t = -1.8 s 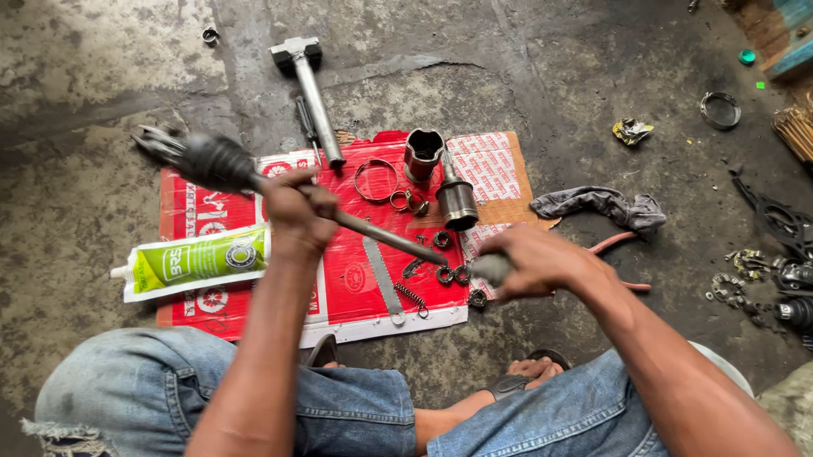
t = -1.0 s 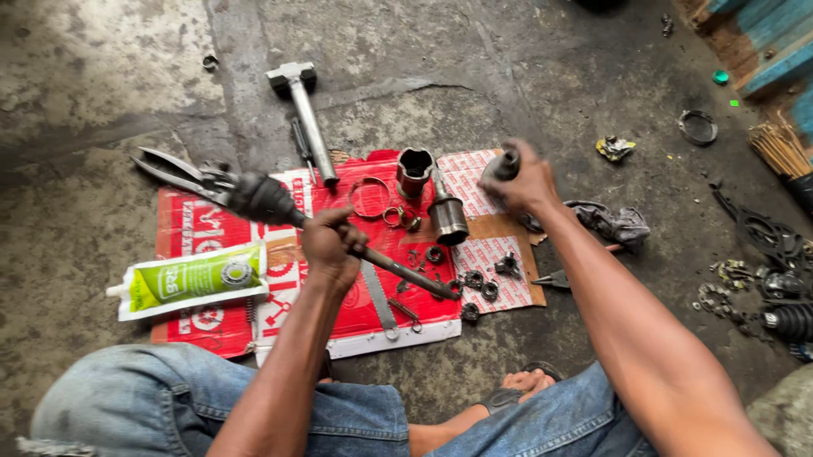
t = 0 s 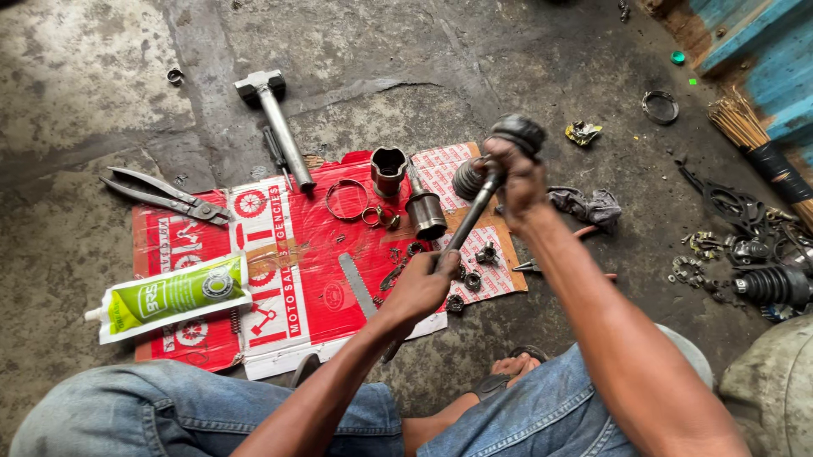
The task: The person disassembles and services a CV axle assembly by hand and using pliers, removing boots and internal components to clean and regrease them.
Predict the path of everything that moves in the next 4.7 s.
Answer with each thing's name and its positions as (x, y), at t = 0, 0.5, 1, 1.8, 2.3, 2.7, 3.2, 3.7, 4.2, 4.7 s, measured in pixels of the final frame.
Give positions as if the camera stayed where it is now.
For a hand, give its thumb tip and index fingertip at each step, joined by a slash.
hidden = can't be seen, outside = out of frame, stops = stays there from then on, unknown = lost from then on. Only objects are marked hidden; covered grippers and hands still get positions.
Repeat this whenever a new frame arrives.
steel axle shaft: (455, 241) (434, 231) (424, 243) (409, 264) (406, 270) (401, 284) (381, 262) (365, 254) stops
dark greasy ribbed rubber CV boot: (514, 140) (427, 208) (413, 235) (392, 248) (393, 258) (385, 271) (380, 261) (381, 265) (387, 267) (387, 273)
left hand: (459, 252)/(451, 278) (439, 257)/(441, 247) (363, 217)/(388, 220) (335, 211)/(337, 206) (313, 202)/(322, 197) (350, 219)/(336, 224) (336, 213)/(328, 217) (322, 196)/(302, 207) (308, 195)/(292, 207) (302, 193)/(291, 201)
right hand: (491, 146)/(491, 144) (411, 231)/(411, 227) (413, 271)/(415, 243) (398, 287)/(403, 265) (391, 297)/(390, 272) (389, 309)/(397, 295) (365, 294)/(389, 256) (377, 297)/(388, 257) (379, 298)/(402, 263) (386, 299)/(396, 251)

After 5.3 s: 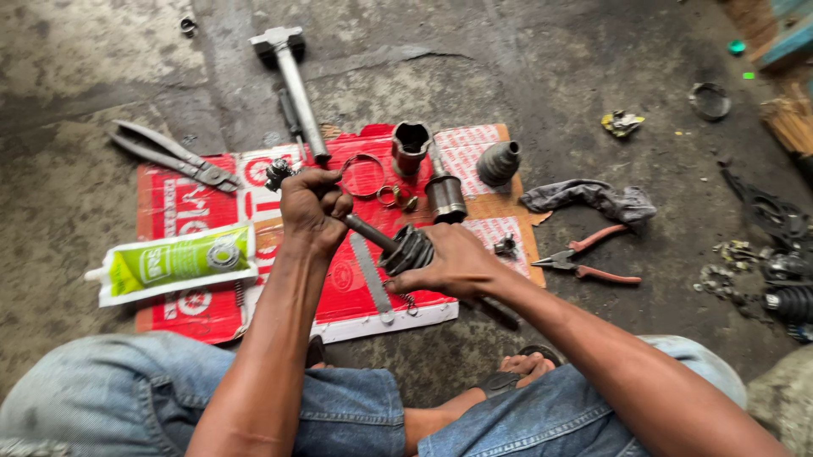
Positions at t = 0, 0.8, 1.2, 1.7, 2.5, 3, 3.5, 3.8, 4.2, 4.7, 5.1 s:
steel axle shaft: (394, 249) (659, 182) (672, 177) (624, 154) (405, 202) (393, 207) (394, 204) (401, 222) (301, 177) (316, 193) (331, 202)
dark greasy ribbed rubber CV boot: (409, 251) (718, 195) (750, 193) (711, 169) (431, 222) (425, 222) (419, 222) (414, 222) (480, 210) (526, 202) (530, 196)
dirty grey rag: (589, 197) (621, 194) (593, 186) (531, 187) (417, 209) (395, 206) (404, 201) (383, 192) (270, 152) (296, 169) (316, 179)
left hand: (331, 167)/(312, 179) (612, 209)/(584, 180) (608, 203)/(599, 195) (516, 112)/(502, 146) (404, 170)/(423, 176) (358, 149)/(381, 173) (380, 160)/(398, 176) (372, 147)/(373, 171) (252, 114)/(255, 132) (272, 141)/(281, 154) (291, 154)/(302, 164)
right hand: (394, 289)/(408, 263) (642, 206)/(665, 199) (652, 205)/(681, 205) (613, 187)/(633, 173) (426, 254)/(442, 193) (396, 259)/(422, 197) (412, 235)/(432, 211) (404, 238)/(408, 241) (447, 293)/(474, 277) (510, 241)/(554, 197) (524, 218)/(548, 179)

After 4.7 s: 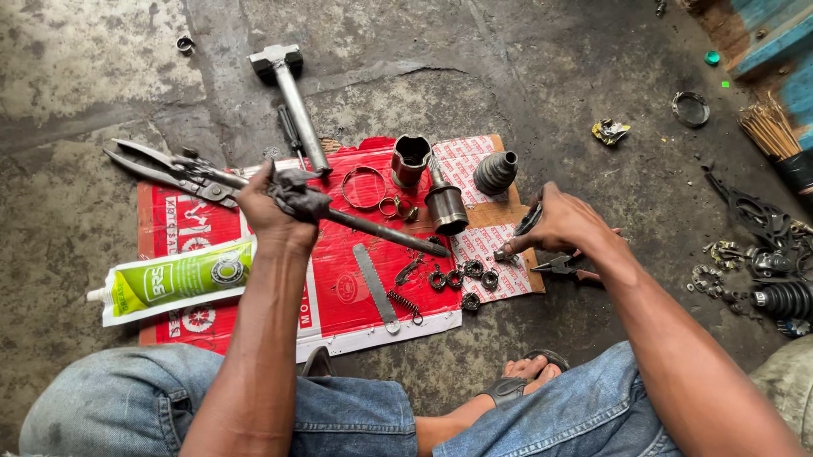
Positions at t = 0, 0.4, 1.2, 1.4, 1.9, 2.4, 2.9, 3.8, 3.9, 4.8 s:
steel axle shaft: (311, 211) (327, 218) (341, 250) (339, 254) (353, 274) (349, 266) stops
dark greasy ribbed rubber CV boot: (530, 218) (530, 211) (546, 202) stops
dirty grey rag: (297, 196) (313, 205) (329, 230) (333, 235) (369, 230) (504, 200) (437, 223) (492, 191) (505, 198) (462, 263)
left hand: (266, 161)/(276, 175) (285, 173)/(298, 183) (308, 193)/(328, 204) (321, 197)/(343, 217) (339, 172)/(385, 194) (362, 202)/(448, 223) (423, 212)/(475, 244) (414, 205)/(504, 230) (426, 214)/(498, 236) (431, 235)/(510, 267)
right hand: (510, 253)/(550, 206) (522, 228)/(544, 188) (499, 229)/(513, 205) (497, 233)/(510, 206) (439, 256)/(446, 199) (505, 181)/(507, 161) (440, 221)/(423, 203) (493, 191)/(477, 168) (494, 198)/(487, 160) (476, 259)/(467, 232)

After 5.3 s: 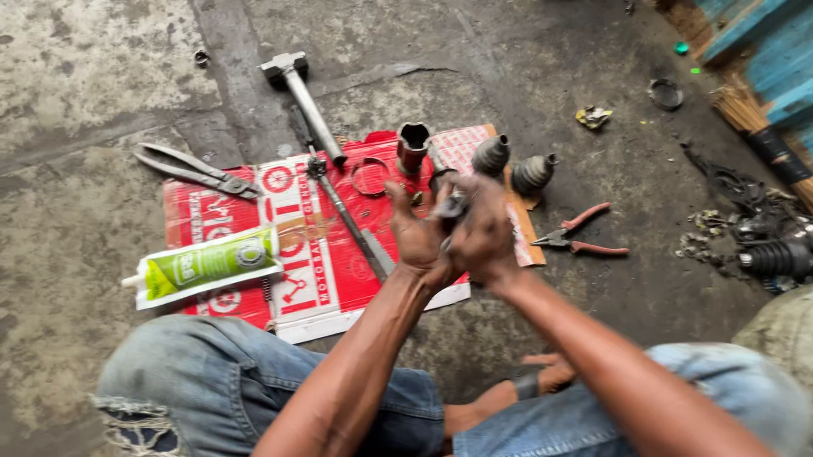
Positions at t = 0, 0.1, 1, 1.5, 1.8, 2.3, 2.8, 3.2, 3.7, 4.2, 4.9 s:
dirty grey rag: (451, 207) (466, 184) (455, 198) (453, 223) (515, 194) (474, 243) (501, 198) (508, 206) (499, 212) (495, 213) (492, 216)
green and white grease tube: (207, 264) (207, 264) (207, 264) (207, 264) (207, 264) (207, 264) (207, 264) (207, 264) (212, 211) (211, 185) (211, 185)
left hand: (383, 184)/(447, 168) (374, 180)/(452, 159) (419, 145)/(477, 177) (424, 171)/(490, 205) (492, 204)/(486, 202) (460, 238)/(435, 174) (465, 262)/(491, 221) (264, 262)/(268, 195) (239, 212)/(219, 167) (237, 254)/(215, 239) (246, 256)/(229, 259)
right hand: (467, 212)/(453, 175) (486, 181)/(471, 145) (472, 204)/(478, 168) (464, 206)/(460, 187) (528, 173)/(530, 160) (469, 228)/(469, 199) (506, 190)/(506, 169) (499, 201)/(501, 183) (487, 209)/(493, 192) (480, 212)/(485, 193) (478, 217)/(482, 202)

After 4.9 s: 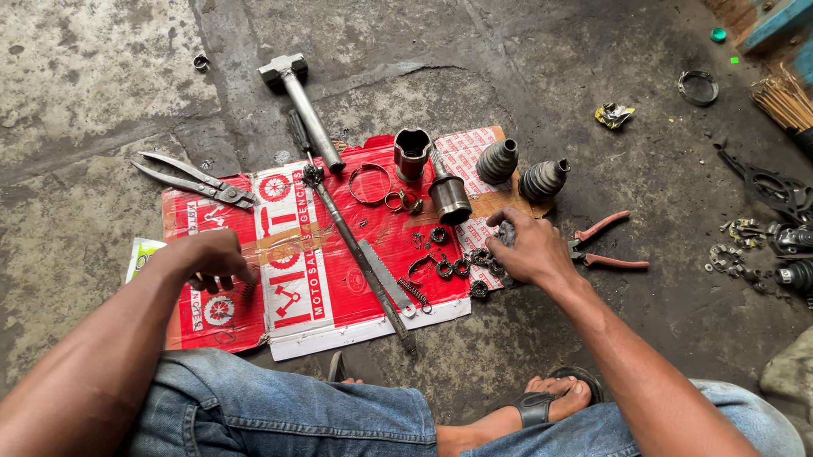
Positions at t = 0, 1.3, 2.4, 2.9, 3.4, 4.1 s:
dirty grey rag: (506, 237) (467, 221) (463, 258) (504, 249) (501, 259) (530, 228)
left hand: (249, 281)/(232, 285) (423, 210)/(438, 202) (475, 294)/(455, 203) (457, 291)/(451, 201) (235, 289)/(287, 224) (438, 267)/(428, 221)
right hand: (490, 240)/(494, 222) (539, 201)/(537, 173) (451, 261)/(448, 230) (518, 217)/(530, 193) (511, 229)/(517, 206) (547, 189)/(545, 169)

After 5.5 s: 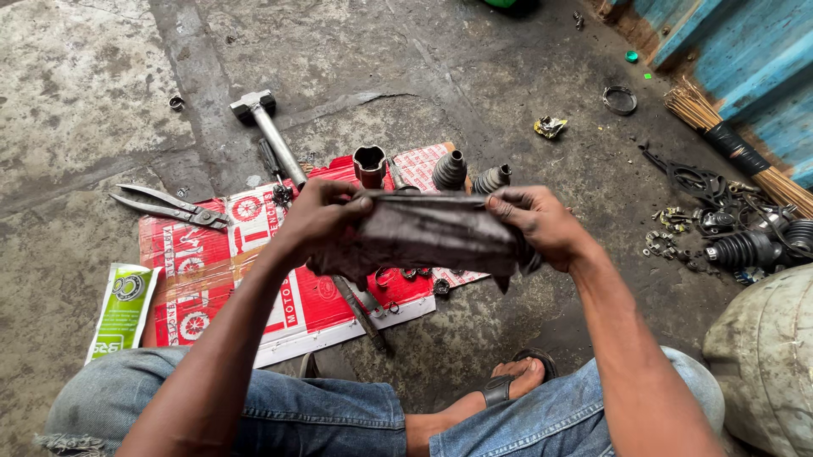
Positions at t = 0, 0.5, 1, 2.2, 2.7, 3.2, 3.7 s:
dirty grey rag: (426, 236) (403, 286) (410, 281) (398, 239) (405, 244) (383, 244) (395, 258)
left hand: (367, 205)/(368, 203) (356, 263)/(351, 235) (393, 302)/(400, 291) (354, 200)/(397, 213) (357, 198)/(396, 209) (369, 235)/(373, 243) (365, 219)/(383, 239)
right hand: (492, 208)/(484, 217) (446, 262)/(448, 238) (445, 288)/(441, 277) (441, 236)/(444, 215) (436, 234)/(440, 224) (444, 278)/(446, 248) (441, 290)/(443, 275)

